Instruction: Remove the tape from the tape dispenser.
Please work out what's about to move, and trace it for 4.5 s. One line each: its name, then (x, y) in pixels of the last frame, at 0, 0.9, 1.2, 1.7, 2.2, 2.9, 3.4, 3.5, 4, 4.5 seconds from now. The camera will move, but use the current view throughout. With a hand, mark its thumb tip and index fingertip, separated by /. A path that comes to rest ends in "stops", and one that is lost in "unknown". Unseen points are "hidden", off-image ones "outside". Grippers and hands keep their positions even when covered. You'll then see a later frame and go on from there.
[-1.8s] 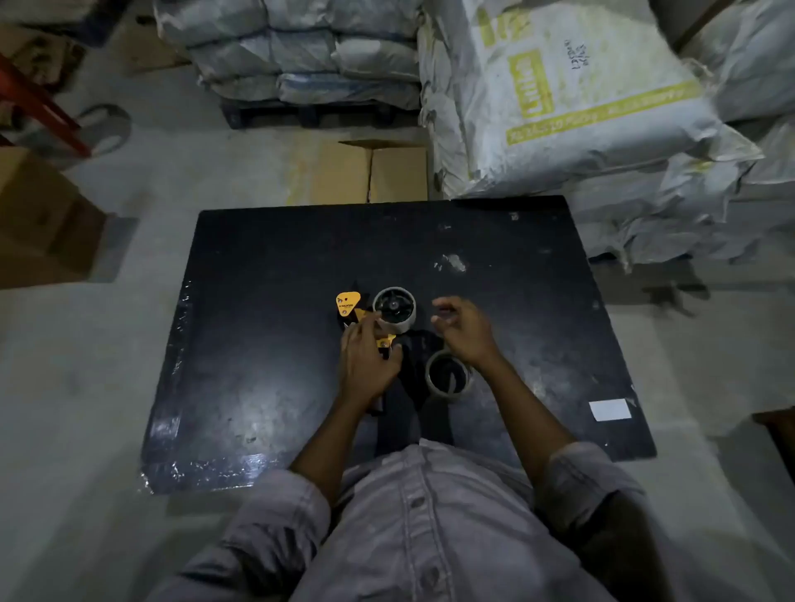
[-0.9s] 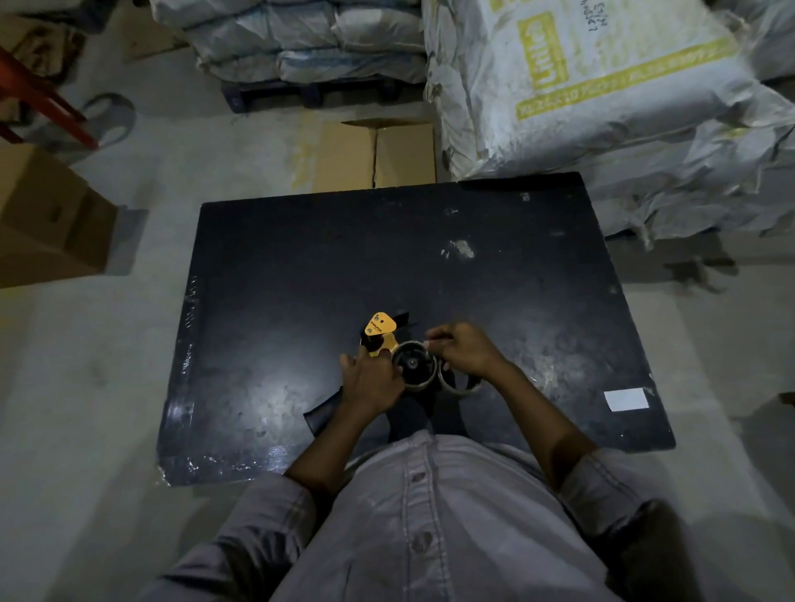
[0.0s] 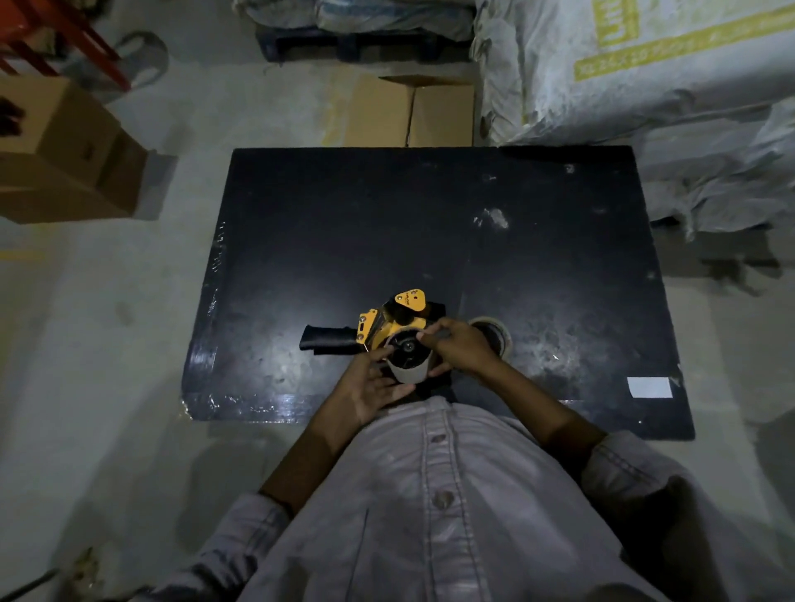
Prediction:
empty tape roll core: (409, 356) (400, 363) (400, 365) stops
left hand: (398, 346)/(401, 364) (398, 358)/(391, 366) (395, 359)/(388, 370) (396, 364)/(389, 374) (394, 359)/(388, 373) (397, 357)/(391, 365) (398, 362)/(391, 369) (399, 363)/(390, 372) stops
right hand: (416, 329)/(425, 335) (406, 356)/(412, 346) (405, 358)/(410, 348) (405, 363)/(409, 349) (404, 357)/(414, 349) (403, 351)/(408, 353) (405, 360)/(414, 360) (405, 362)/(413, 362) (403, 364)/(416, 366) (404, 364)/(420, 364)

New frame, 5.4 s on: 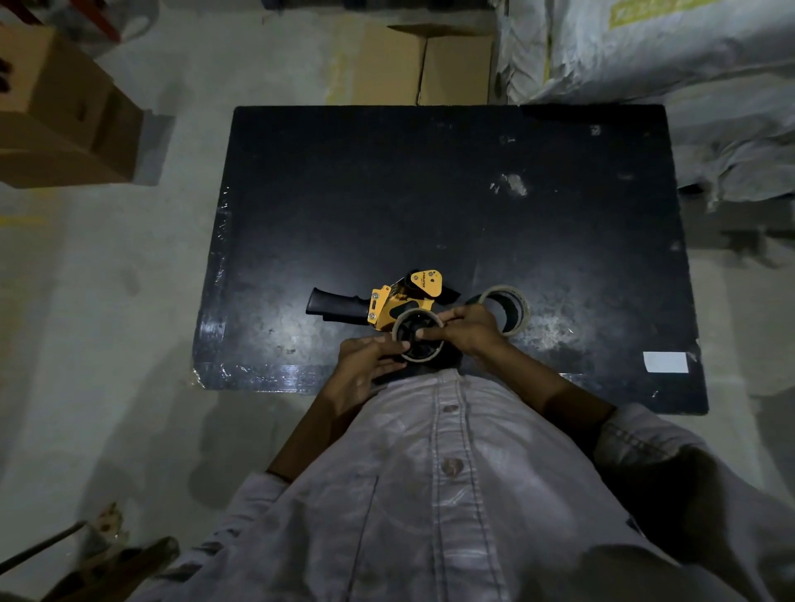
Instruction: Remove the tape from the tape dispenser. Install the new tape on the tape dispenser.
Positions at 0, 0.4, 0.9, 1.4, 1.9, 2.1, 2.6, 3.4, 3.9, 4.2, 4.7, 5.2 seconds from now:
yellow and black tape dispenser: (393, 305) (394, 304) (401, 303) (405, 305) (405, 309) (407, 309) (446, 302) stops
empty tape roll core: (419, 335) (417, 340) (421, 338) (424, 336) (427, 339) (432, 338) (437, 317) (507, 250) (497, 254) stops
full clear tape roll: (504, 310) (504, 310) (504, 310) (504, 310) (504, 310) (504, 310) (504, 310) (504, 310) (494, 316) (486, 286) (460, 248) (451, 256)
left hand: (408, 345)/(401, 344) (402, 334)/(396, 348) (406, 344)/(400, 334) (403, 334)/(399, 337) (405, 334)/(407, 336) (411, 331)/(415, 336) (406, 308)/(415, 303) (405, 298)/(410, 286) (411, 310)/(414, 300) (412, 286)/(418, 277) (439, 264)/(423, 214) (423, 269)/(418, 242)
right hand: (419, 332)/(435, 323) (415, 334)/(431, 324) (424, 341)/(430, 326) (427, 326)/(430, 317) (431, 333)/(437, 329) (442, 337)/(444, 334) (443, 305)/(441, 308) (505, 247)/(510, 249) (496, 352)/(488, 285) (476, 304)/(492, 260) (466, 279)/(465, 268) (444, 281)/(461, 265)

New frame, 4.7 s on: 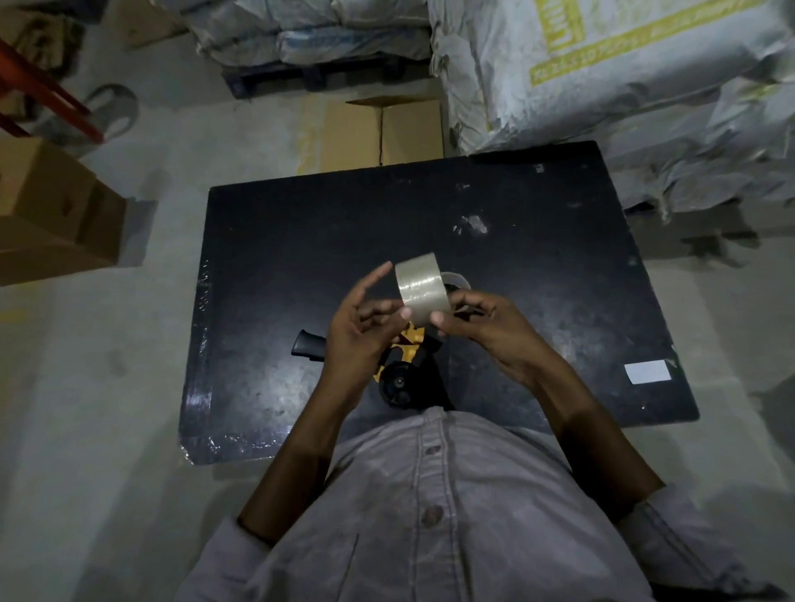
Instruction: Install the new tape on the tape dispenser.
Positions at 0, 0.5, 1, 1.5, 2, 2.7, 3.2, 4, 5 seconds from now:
yellow and black tape dispenser: (402, 351) (402, 351) (402, 351) (402, 351) (402, 351) (402, 351) (373, 348) (359, 303) (359, 303)
full clear tape roll: (422, 289) (415, 298) (413, 304) (399, 327) (393, 366) (402, 374) (414, 345) (413, 328) (403, 300)
left hand: (407, 307)/(386, 262) (394, 313)/(386, 288) (387, 321)/(381, 308) (376, 329)/(372, 337) (364, 370)/(361, 370) (359, 365)/(367, 358) (350, 360)/(341, 343) (394, 335)/(397, 338) (383, 303)/(383, 310)
right hand: (436, 317)/(434, 306) (416, 321)/(429, 305) (412, 330)/(423, 309) (398, 353)/(404, 335) (396, 369)/(396, 330) (407, 407)/(395, 339) (416, 366)/(419, 315) (440, 312)/(418, 346) (424, 276)/(420, 272)

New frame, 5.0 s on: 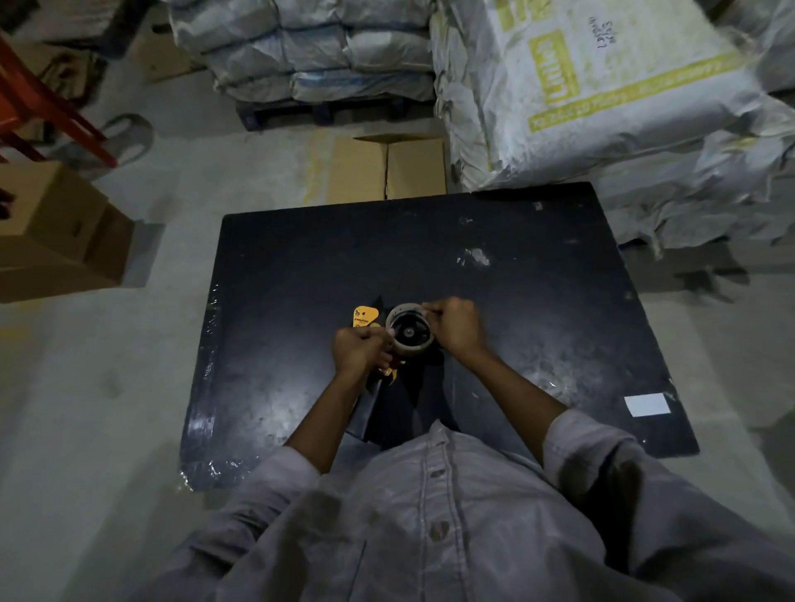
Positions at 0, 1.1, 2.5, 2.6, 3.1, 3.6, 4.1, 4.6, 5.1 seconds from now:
yellow and black tape dispenser: (371, 321) (371, 321) (371, 321) (371, 321) (372, 346) (371, 345) (368, 353) stops
left hand: (389, 331)/(389, 338) (380, 337)/(383, 340) (373, 337)/(373, 343) (362, 326)/(361, 328) (395, 313)/(347, 288) (392, 327)/(368, 309) (392, 326)/(369, 323) (389, 333)/(367, 319) (360, 309)/(355, 311)
right hand: (429, 306)/(425, 302) (434, 326)/(432, 326) (395, 301)/(392, 296) (397, 300)/(393, 298) (403, 303)/(393, 306) (407, 300)/(394, 307) (402, 301)/(405, 320) (404, 301)/(400, 307) (405, 299)/(403, 303)

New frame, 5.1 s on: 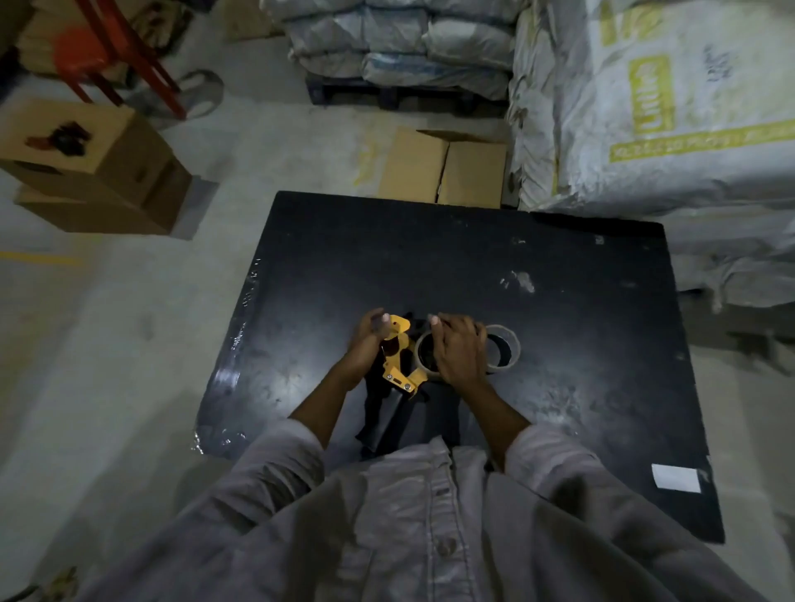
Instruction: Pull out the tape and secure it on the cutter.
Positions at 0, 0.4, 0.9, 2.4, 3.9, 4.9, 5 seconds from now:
full clear tape roll: (435, 353) (439, 352) (438, 354) (438, 351) (440, 351) (414, 324) (411, 324)
left hand: (395, 314)/(388, 313) (376, 360)/(383, 346) (376, 359)/(384, 345) (415, 356)/(405, 331) (414, 347)/(408, 345) (402, 346)/(393, 341) (402, 346)/(393, 343)
right hand: (441, 313)/(438, 315) (404, 384)/(402, 374) (388, 423)/(377, 392) (432, 372)/(444, 325) (422, 395)/(445, 400) (426, 382)/(418, 395) (425, 379)/(420, 391)

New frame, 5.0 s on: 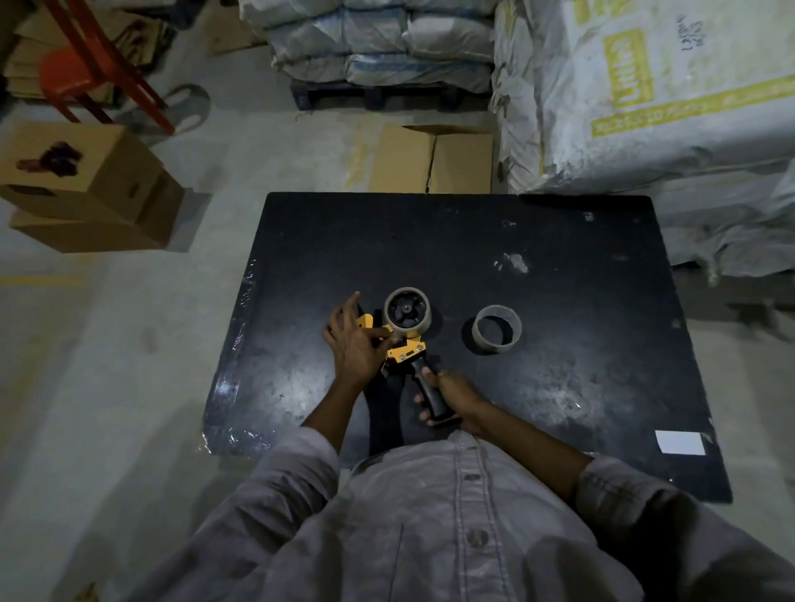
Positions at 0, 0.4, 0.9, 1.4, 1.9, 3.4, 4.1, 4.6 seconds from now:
yellow and black tape dispenser: (396, 345) (395, 348) (391, 349) (392, 350) (392, 353) (422, 331) (423, 333) (425, 337)
full clear tape roll: (407, 312) (402, 315) (400, 314) (400, 315) (406, 311) (440, 293) stops
left hand: (400, 334)/(391, 332) (397, 333)/(388, 338) (387, 344)/(385, 344) (380, 361)/(381, 359) (367, 372)/(362, 371) (394, 332)/(392, 329) (388, 345)/(390, 342) (380, 355)/(388, 346)
right hand: (424, 364)/(421, 377) (411, 355)/(416, 380) (411, 357)/(418, 380) (415, 357)/(418, 379) (419, 353)/(424, 376) (446, 337)/(449, 358) (450, 336)/(453, 361) (454, 338)/(457, 364)

